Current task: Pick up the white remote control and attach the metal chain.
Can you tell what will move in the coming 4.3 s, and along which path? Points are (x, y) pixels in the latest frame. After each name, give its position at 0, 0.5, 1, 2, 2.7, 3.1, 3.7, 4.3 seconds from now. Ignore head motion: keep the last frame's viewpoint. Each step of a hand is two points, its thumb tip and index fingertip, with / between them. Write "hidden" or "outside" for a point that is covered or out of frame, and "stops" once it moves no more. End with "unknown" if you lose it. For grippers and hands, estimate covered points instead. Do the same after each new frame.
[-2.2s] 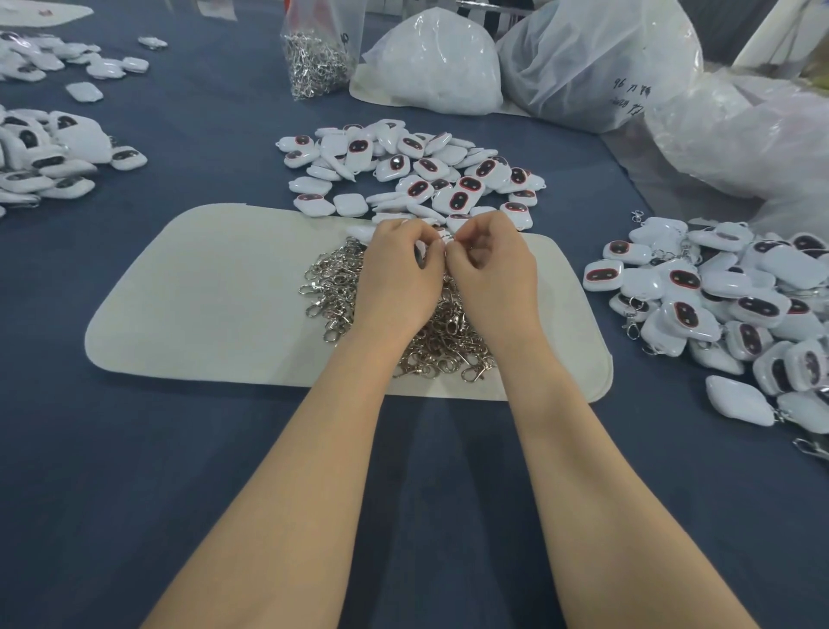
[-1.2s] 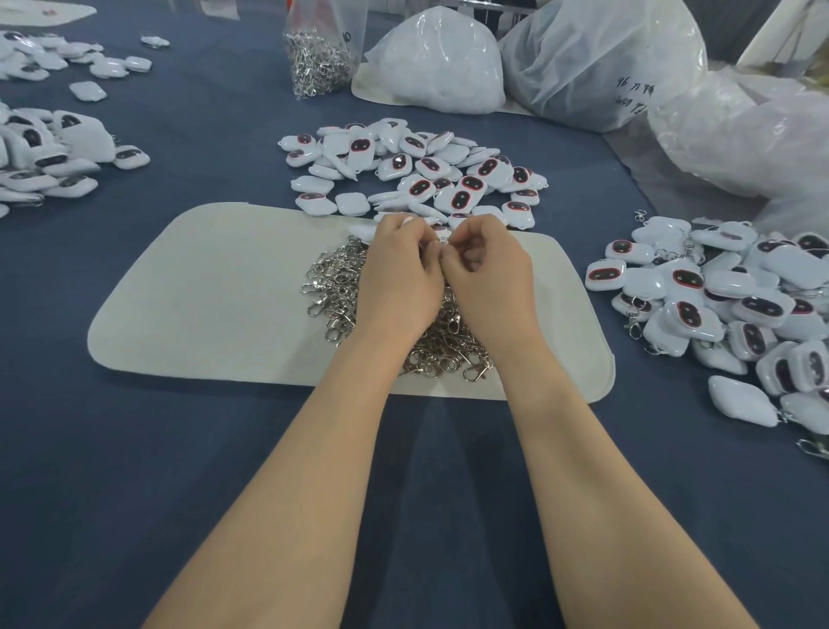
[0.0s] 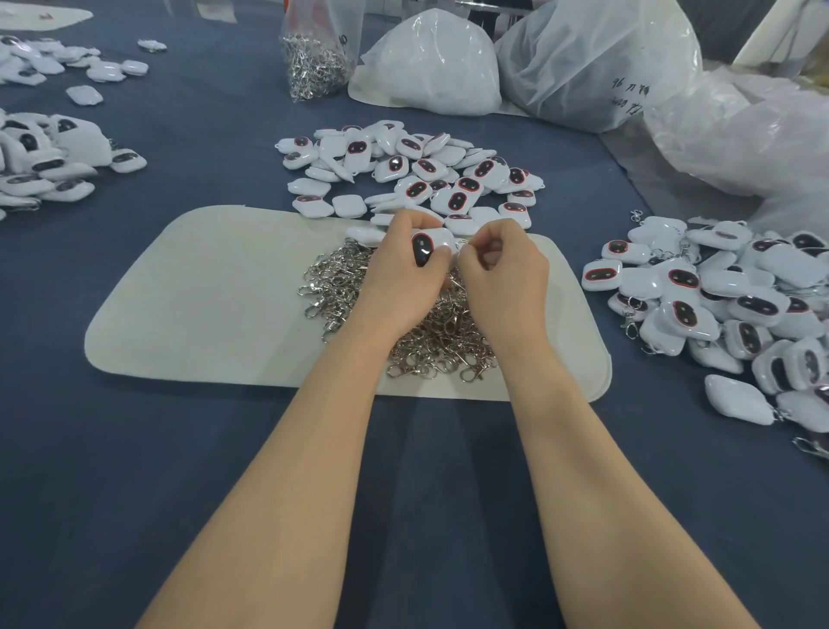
white remote control with dark button panel: (431, 245) (433, 249) (422, 246) (431, 243) (417, 238) (411, 236) (417, 226) (414, 240)
metal key chain with clasp: (459, 249) (452, 241) (444, 233) hidden (438, 229) (444, 238) stops
left hand: (444, 242)/(445, 220) (441, 243)/(442, 226) (425, 240)/(427, 237) (432, 239)/(441, 223) (417, 231)/(424, 224) (417, 230)/(409, 218) (426, 221)/(421, 203) (412, 233)/(419, 233)
right hand: (471, 250)/(470, 244) (458, 258)/(452, 258) (447, 241)/(441, 234) (452, 253)/(441, 254) (439, 227)/(441, 229) (452, 228)/(450, 231) (447, 246)/(442, 239) (446, 228)/(443, 231)

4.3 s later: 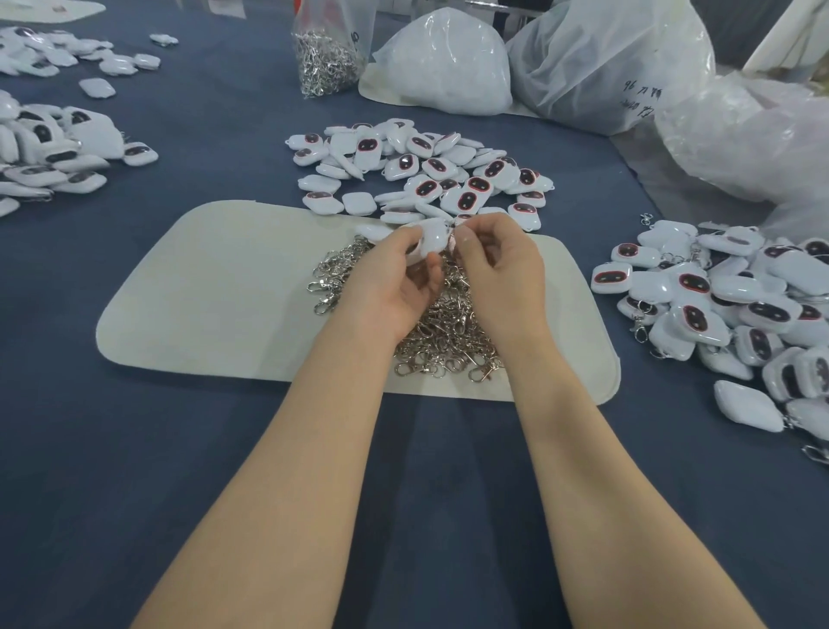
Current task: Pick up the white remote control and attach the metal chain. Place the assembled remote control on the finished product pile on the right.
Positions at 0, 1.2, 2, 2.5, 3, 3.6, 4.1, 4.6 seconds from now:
white remote control with dark button panel: (426, 239) (472, 222) (653, 254) stops
white remote control with dark button panel: hidden hidden (467, 253) (451, 236) (413, 223) (429, 241) (417, 236) (420, 240)
metal key chain with clasp: hidden hidden hidden hidden (452, 266) (478, 249) (451, 230) (467, 237)
left hand: (423, 232)/(430, 232) (444, 213)/(445, 200) (395, 221)/(405, 204) (460, 227)/(452, 213) (405, 215)/(395, 210) (469, 234)/(466, 243) (436, 221)/(444, 233) (449, 233)/(447, 246)
right hand: (458, 228)/(455, 230) (471, 223)/(477, 243) (457, 266)/(452, 254) (474, 224)/(459, 217) (456, 274)/(448, 274) (490, 231)/(488, 225) (457, 245)/(461, 232) (490, 228)/(473, 212)

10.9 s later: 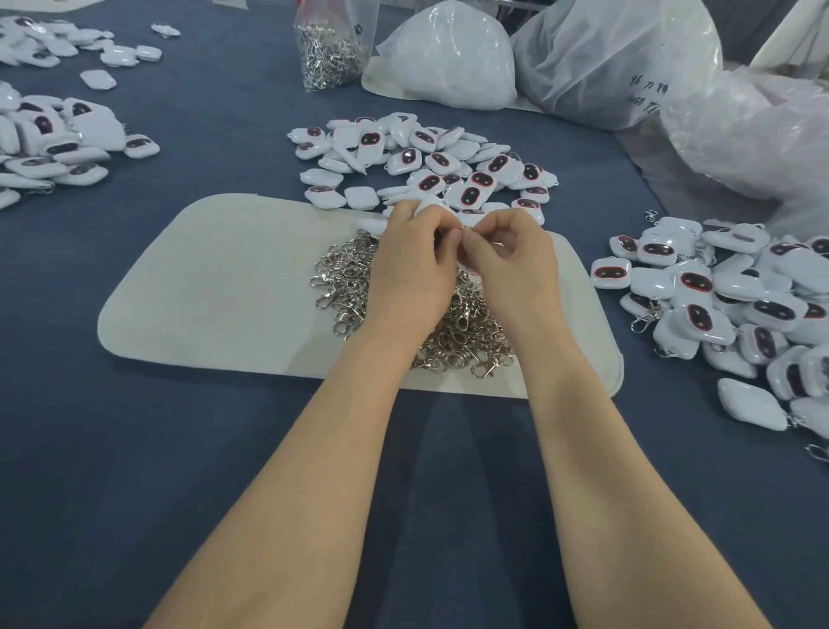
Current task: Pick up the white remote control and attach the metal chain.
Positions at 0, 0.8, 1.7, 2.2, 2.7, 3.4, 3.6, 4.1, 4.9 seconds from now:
white remote control with dark button panel: (434, 218) (432, 217) (432, 231) (449, 241) stops
left hand: (450, 228)/(458, 230) (444, 226)/(446, 229) (448, 232)/(455, 234) (461, 233)/(450, 213) (456, 234)/(445, 215) (458, 240)/(446, 220) (461, 239)/(449, 219) (455, 239)/(448, 218) (448, 231)/(453, 225)
right hand: (465, 235)/(473, 230) (459, 237)/(465, 232) (465, 241)/(468, 237) (484, 236)/(485, 233) (481, 241)/(480, 236) (488, 240)/(487, 233) (481, 242)/(481, 236) (472, 249)/(467, 248) (480, 211)/(474, 218)

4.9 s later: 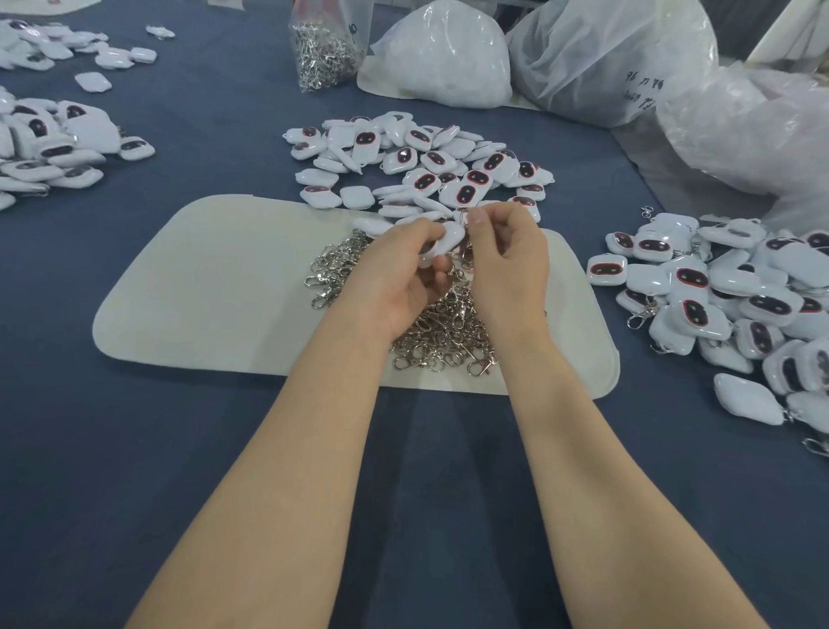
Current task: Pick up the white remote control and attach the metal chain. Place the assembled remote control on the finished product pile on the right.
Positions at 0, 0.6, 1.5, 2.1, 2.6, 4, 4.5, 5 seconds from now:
white remote control with dark button panel: (442, 239) (429, 225) (431, 230) (424, 221) (422, 214) (459, 232) (494, 210) (675, 294)
metal key chain with clasp: (464, 220) (458, 231) (453, 234) (460, 241) (449, 239) hidden hidden hidden
left hand: (443, 229)/(448, 223) (435, 218)/(439, 199) (434, 224)/(444, 222) (434, 215)/(426, 197) (428, 202)/(419, 192) (464, 232)/(479, 193) (422, 193)/(423, 182) (383, 208)/(388, 192)
right hand: (475, 208)/(469, 216) (464, 227)/(460, 237) (455, 220)/(453, 214) (461, 226)/(458, 234) (452, 233)/(458, 229) (472, 251)/(464, 263) (499, 215)/(500, 241) (438, 247)/(445, 216)

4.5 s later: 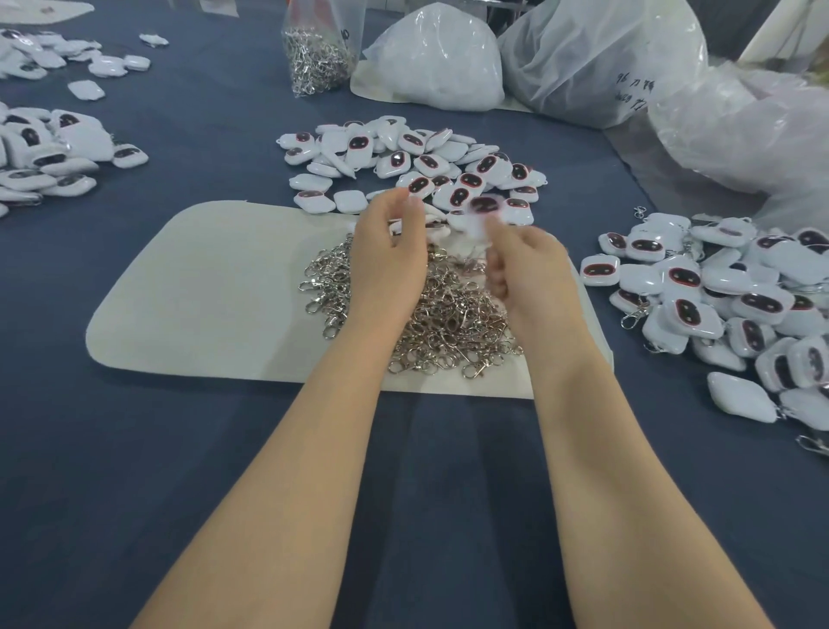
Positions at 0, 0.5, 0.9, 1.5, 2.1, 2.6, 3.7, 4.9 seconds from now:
white remote control with dark button panel: (483, 213) (664, 292) stops
white remote control with dark button panel: (431, 233) (431, 233) (429, 231) (442, 242) (467, 237) (424, 229) (411, 225) (420, 239)
left hand: (412, 196)/(414, 185) (374, 212)/(379, 196) (393, 220)/(400, 206) (438, 251)/(438, 249) (429, 265)/(436, 250) (439, 223)/(428, 222) (433, 236)/(441, 209) (446, 230)/(447, 231)
right hand: (490, 217)/(491, 243) (429, 249)/(436, 219) (416, 252)/(430, 235) (460, 260)/(454, 244) (495, 239)/(499, 216) (461, 224)/(454, 216) (460, 219)/(460, 223) (472, 224)/(462, 209)

